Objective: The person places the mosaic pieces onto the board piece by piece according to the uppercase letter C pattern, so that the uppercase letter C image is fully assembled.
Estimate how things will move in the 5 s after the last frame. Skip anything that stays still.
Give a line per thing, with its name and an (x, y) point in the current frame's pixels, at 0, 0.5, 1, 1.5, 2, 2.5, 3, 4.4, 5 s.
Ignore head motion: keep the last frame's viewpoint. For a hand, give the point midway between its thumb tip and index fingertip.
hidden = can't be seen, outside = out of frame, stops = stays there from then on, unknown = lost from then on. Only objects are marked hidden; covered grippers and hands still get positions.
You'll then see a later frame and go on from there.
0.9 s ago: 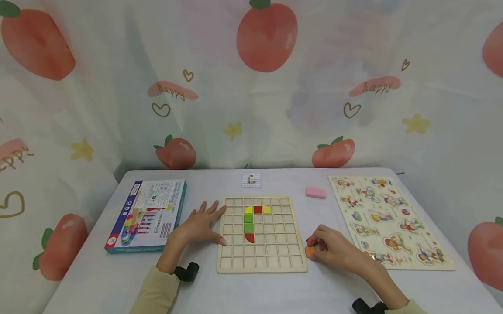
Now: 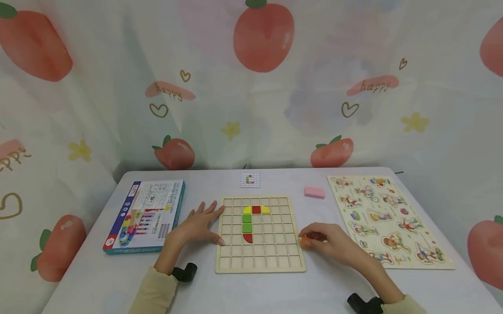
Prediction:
orange square mosaic tile: (305, 242) (289, 234) (272, 233) (261, 237) stops
red quarter-circle mosaic tile: (310, 240) (310, 240) (310, 240) (310, 240) (310, 240) hidden hidden (308, 240) (300, 234)
right hand: (310, 238) (298, 232) (282, 233) (270, 237) (268, 238) (277, 237) (303, 234) (316, 240) (306, 231)

